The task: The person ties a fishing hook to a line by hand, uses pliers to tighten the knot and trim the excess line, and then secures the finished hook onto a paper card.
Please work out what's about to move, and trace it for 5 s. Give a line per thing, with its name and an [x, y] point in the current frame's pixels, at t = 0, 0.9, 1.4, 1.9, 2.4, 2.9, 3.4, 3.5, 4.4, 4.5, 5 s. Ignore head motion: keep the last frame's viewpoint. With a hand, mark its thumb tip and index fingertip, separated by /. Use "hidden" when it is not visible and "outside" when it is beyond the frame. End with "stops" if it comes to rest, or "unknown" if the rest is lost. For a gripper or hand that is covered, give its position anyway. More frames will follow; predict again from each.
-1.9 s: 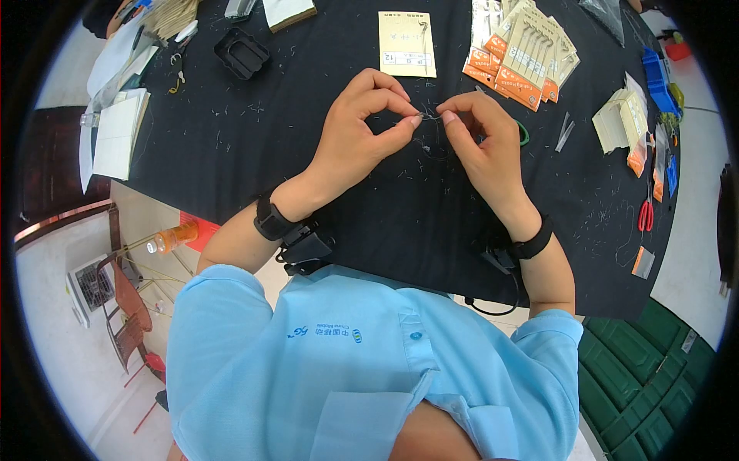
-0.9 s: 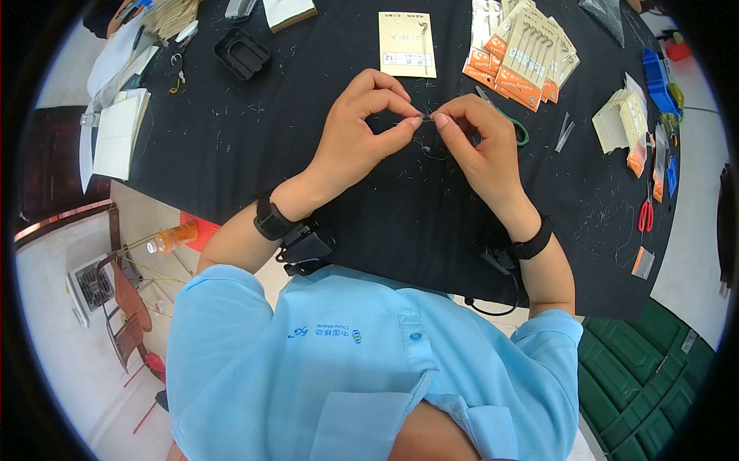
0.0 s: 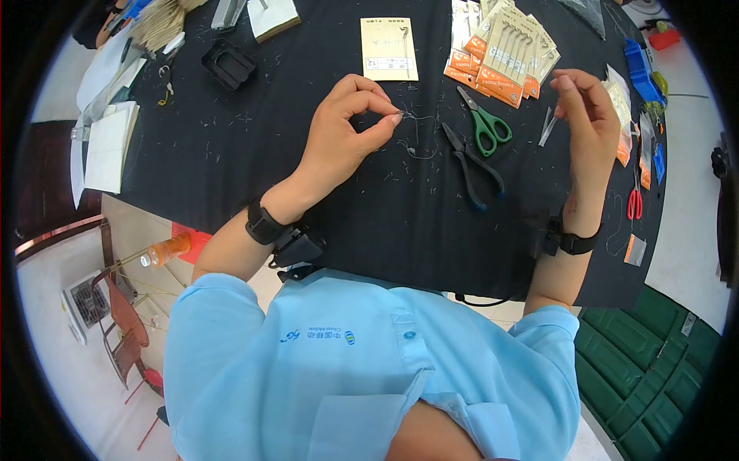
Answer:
right hand: [562, 81]/[555, 74] [419, 131]/[424, 121] [420, 130]/[425, 123] [421, 129]/[426, 120] [420, 132]/[425, 124] [421, 134]/[428, 125] [421, 133]/[426, 125] [420, 134]/[426, 125] [472, 94]/[470, 90] [477, 93]/[476, 89] [421, 130]/[423, 123]

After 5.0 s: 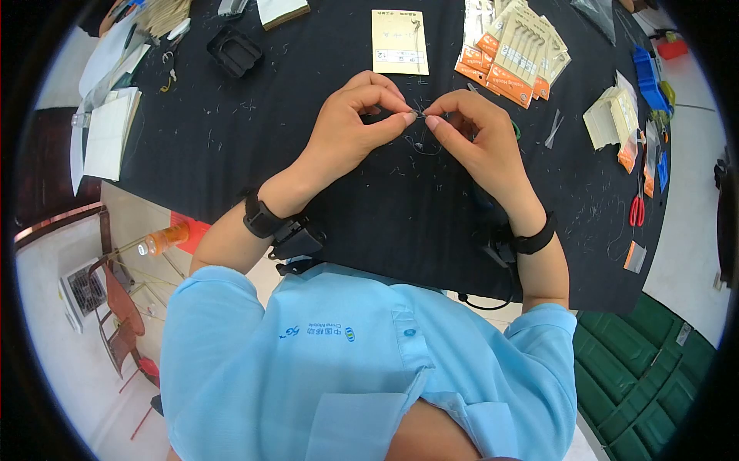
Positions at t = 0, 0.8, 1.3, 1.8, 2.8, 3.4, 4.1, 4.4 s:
left hand: [405, 121]/[404, 118] [406, 124]/[407, 117] [407, 128]/[408, 120] [407, 128]/[407, 120] [416, 125]/[420, 119] [408, 112]/[414, 111] [418, 130]/[421, 131] [420, 133]/[423, 134]
right hand: [431, 125]/[433, 118] [433, 119]/[425, 122] [435, 118]/[423, 131] [433, 126]/[423, 132] [434, 116]/[434, 131] [422, 120]/[412, 128] [440, 112]/[441, 105] [434, 116]/[439, 114]

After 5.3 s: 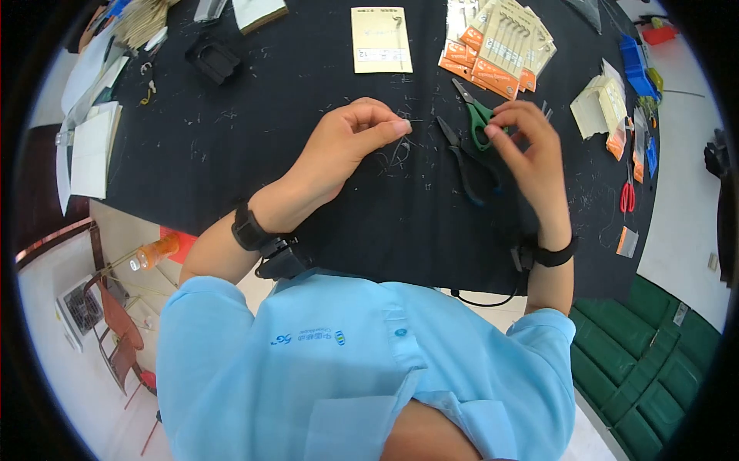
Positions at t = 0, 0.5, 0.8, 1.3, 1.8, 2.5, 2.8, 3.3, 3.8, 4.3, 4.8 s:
fishing hook with thin line: [408, 124] [407, 123] [405, 120] [410, 123] [411, 124] [411, 122] [411, 122] [408, 122] [418, 141] [420, 167] [419, 177]
black needle-nose pliers: [464, 158] [461, 156] [475, 146] [448, 155] [448, 156] [453, 150] [454, 150] [510, 122] [473, 147] [460, 179] [459, 187]
left hand: [403, 129]/[404, 134] [400, 126]/[403, 132] [399, 125]/[404, 129] [403, 130]/[408, 134] [403, 130]/[409, 136] [405, 130]/[409, 135] [406, 131]/[409, 138] [403, 129]/[403, 136] [412, 148]/[411, 152] [419, 175]/[413, 182] [417, 185]/[409, 194]
right hand: [492, 129]/[498, 123] [460, 180]/[476, 169] [463, 171]/[483, 161] [440, 192]/[468, 175] [443, 181]/[459, 171] [449, 174]/[461, 168] [451, 173]/[464, 168] [493, 142]/[504, 149] [465, 169]/[484, 163] [461, 203]/[477, 188] [462, 214]/[475, 198]

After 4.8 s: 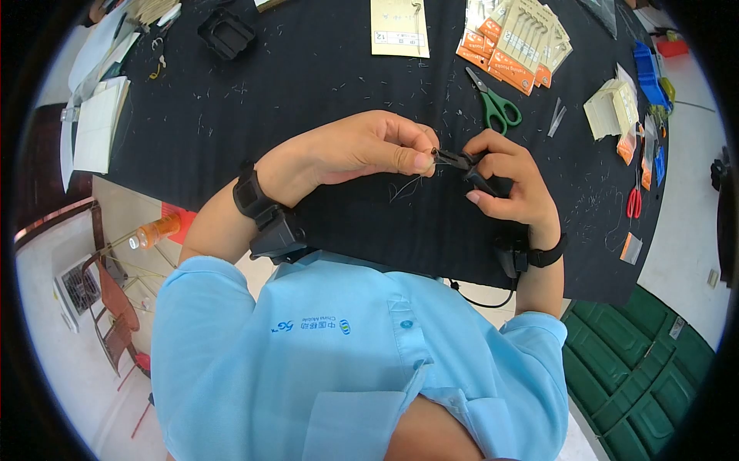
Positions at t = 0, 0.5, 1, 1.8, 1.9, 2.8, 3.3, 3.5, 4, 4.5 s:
fishing hook with thin line: [434, 157] [431, 163] [431, 148] [428, 132] [427, 128] [423, 120] [421, 116] [423, 117] [425, 114] [416, 97]
black needle-nose pliers: [472, 173] [468, 175] [466, 168] [462, 157] [461, 154] [496, 126] [541, 142] [538, 142] hidden hidden
green-handled scissors: [493, 100] [493, 100] [493, 100] [493, 100] [493, 100] [493, 100] [493, 100] [493, 100] [490, 99] [473, 116]
left hand: [433, 164]/[423, 174] [427, 169]/[420, 182] [421, 152]/[422, 161] [425, 147]/[424, 144] [424, 143]/[422, 139] [417, 126]/[409, 123] [415, 123]/[409, 121] [414, 123]/[409, 122] [420, 116]/[415, 125] [409, 96]/[403, 110]
right hand: [474, 201]/[488, 186] [469, 201]/[481, 189] [464, 190]/[479, 183] [464, 180]/[463, 179] [463, 177]/[459, 178] [503, 136]/[495, 155] [532, 153]/[547, 161] [531, 143]/[544, 143] [503, 117]/[503, 95] [471, 143]/[477, 102]

